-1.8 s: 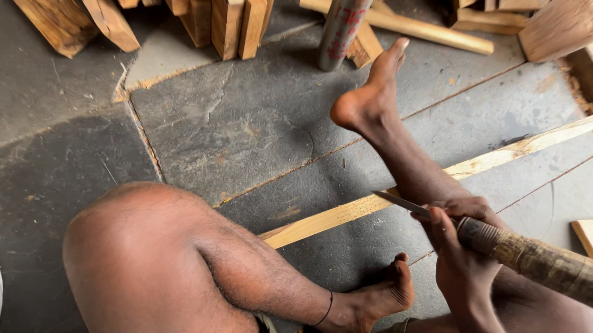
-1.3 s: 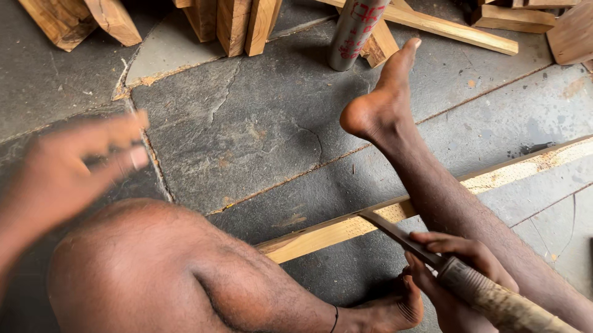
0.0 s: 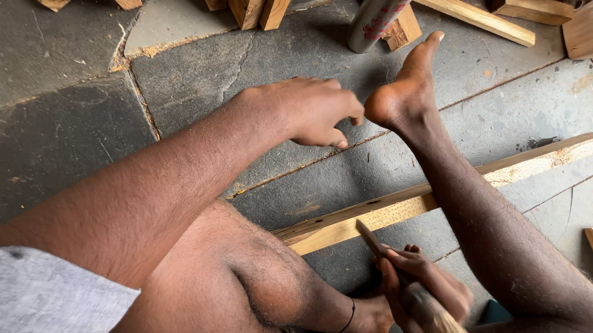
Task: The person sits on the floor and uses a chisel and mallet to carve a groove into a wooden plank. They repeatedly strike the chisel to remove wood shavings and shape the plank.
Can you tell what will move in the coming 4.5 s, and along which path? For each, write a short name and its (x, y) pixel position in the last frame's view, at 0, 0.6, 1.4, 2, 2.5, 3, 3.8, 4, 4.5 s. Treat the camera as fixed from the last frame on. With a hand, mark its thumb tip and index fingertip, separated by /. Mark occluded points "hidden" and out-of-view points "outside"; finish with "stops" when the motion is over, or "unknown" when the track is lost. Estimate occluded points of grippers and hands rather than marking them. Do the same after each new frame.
chisel with wooden handle: (414, 294) (419, 284) (417, 296) (418, 305) (403, 299) (403, 299) (406, 311) (423, 328) (406, 310)
left hand: (342, 152)/(354, 122) (322, 147)/(332, 115) (317, 149)/(325, 118) (315, 142)/(322, 114) stops
right hand: (442, 40)/(402, 82) (445, 43)/(404, 82) (438, 40)/(415, 63) (444, 44)/(414, 68) (441, 40)/(411, 63) (441, 33)/(415, 56) (383, 64)/(429, 28) (396, 67)/(415, 51) (450, 32)/(425, 46)

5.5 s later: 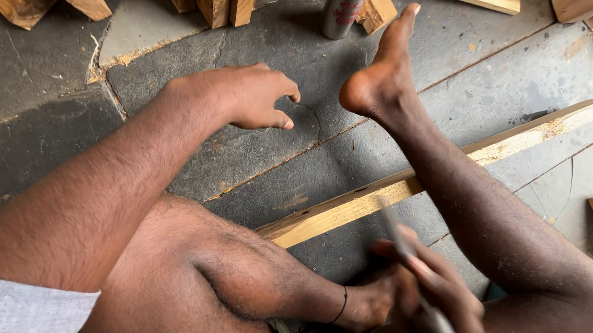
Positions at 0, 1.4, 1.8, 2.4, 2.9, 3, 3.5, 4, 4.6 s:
chisel with wooden handle: (422, 291) (395, 276) (394, 276) (428, 276) (395, 289) (399, 286) (426, 276) (398, 283) (422, 290)
right hand: (417, 5)/(393, 29) (414, 12)/(380, 46) (415, 11)/(379, 50) (395, 9)/(391, 25) (396, 6)/(391, 17) (399, 8)/(392, 18) (394, 21)/(393, 34) (364, 41)/(382, 19) (377, 15)/(386, 25)

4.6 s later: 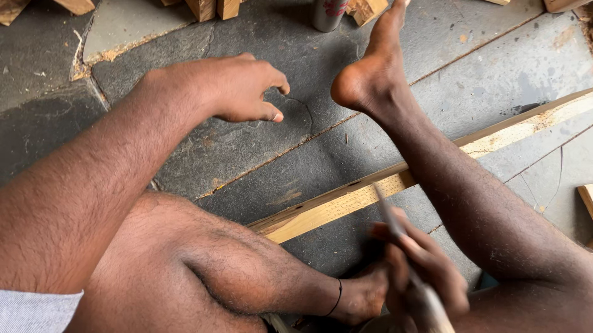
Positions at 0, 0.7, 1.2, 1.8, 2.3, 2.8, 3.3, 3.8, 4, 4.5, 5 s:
chisel with wooden handle: (417, 287) (405, 277) (423, 281) (434, 308) (429, 314) (376, 285) (358, 278) (363, 318) outside outside outside
left hand: (276, 121)/(281, 91) (277, 120)/(281, 89) (281, 121)/(285, 89) (365, 265)/(379, 226) outside/(343, 320) outside/(385, 313) outside/(402, 317) outside/(401, 305) outside/(401, 292) (366, 317)/(384, 266) (320, 298)/(334, 243)
right hand: (372, 6)/(381, 16) (404, 1)/(384, 32) (364, 44)/(390, 24) (398, 253)/(410, 249) (385, 271)/(400, 263) (328, 251)/(347, 237) (315, 248)/(336, 236) (311, 284)/(334, 263) (329, 319)/(351, 288) (399, 299)/(412, 281) (475, 288)/(467, 268)

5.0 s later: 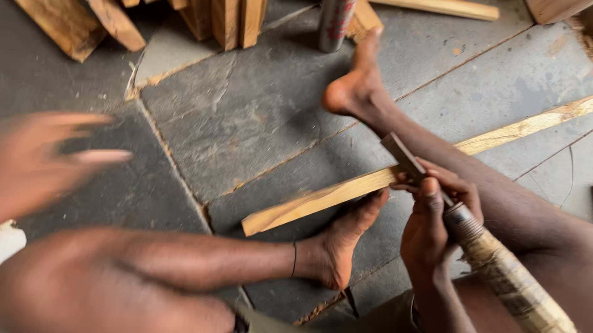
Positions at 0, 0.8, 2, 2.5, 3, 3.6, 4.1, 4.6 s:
chisel with wooden handle: (468, 231) (457, 218) (392, 222) (385, 213) (383, 209) (405, 228) (390, 221) (383, 211)
long narrow wooden plank: (382, 179) (369, 171) stops
left hand: (320, 245)/(332, 200) (293, 204)/(318, 187) (309, 200)/(321, 180) (306, 201)/(318, 181) (304, 203)/(317, 179) (306, 201)/(317, 184) (306, 200)/(319, 179) (305, 200)/(319, 177)
right hand: (430, 190)/(429, 181) (393, 187)/(406, 168) (361, 193)/(368, 192) (357, 184)/(358, 179) (362, 184)/(363, 181) (376, 196)/(383, 194) (359, 194)/(366, 193) (359, 185)/(364, 183)

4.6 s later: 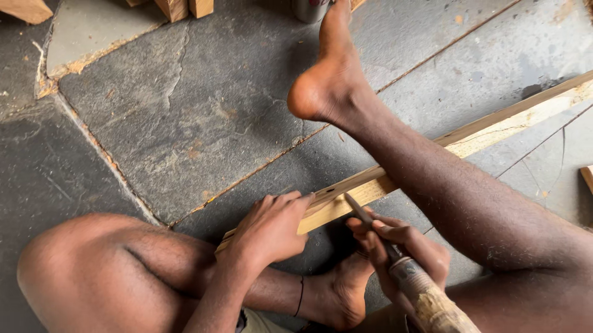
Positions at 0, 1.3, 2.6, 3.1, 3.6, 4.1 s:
chisel with wooden handle: (408, 274) (451, 281) (411, 274) (426, 277) (448, 282) (417, 268)
right hand: (374, 234)/(379, 230) (424, 249)/(425, 233) (373, 233)/(378, 229) (388, 231)/(393, 224) (394, 224)/(400, 218) (375, 228)/(385, 224)

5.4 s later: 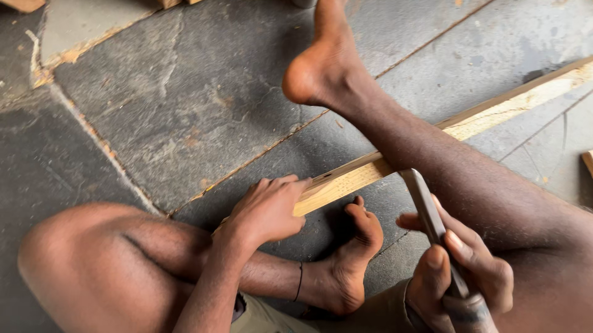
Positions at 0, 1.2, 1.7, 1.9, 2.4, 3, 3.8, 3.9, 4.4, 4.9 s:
chisel with wooden handle: (452, 276) (454, 273) (417, 251) (457, 273) (421, 254) (462, 281) (432, 256) (425, 255) (454, 262) (484, 243)
left hand: (293, 214)/(307, 190) (293, 216)/(309, 192) (293, 216)/(309, 189) (293, 216)/(306, 191) (292, 214)/(306, 190) (292, 212)/(307, 187) (293, 214)/(308, 186) (293, 214)/(308, 186) (291, 214)/(307, 187) (289, 223)/(295, 181)
right hand: (411, 238)/(414, 219) (409, 219)/(417, 210) (378, 206)/(389, 202) (417, 211)/(423, 201) (384, 209)/(395, 206) (409, 227)/(409, 216) (410, 223)/(412, 212) (382, 207)/(392, 204) (417, 206)/(425, 200) (424, 212)/(438, 193)

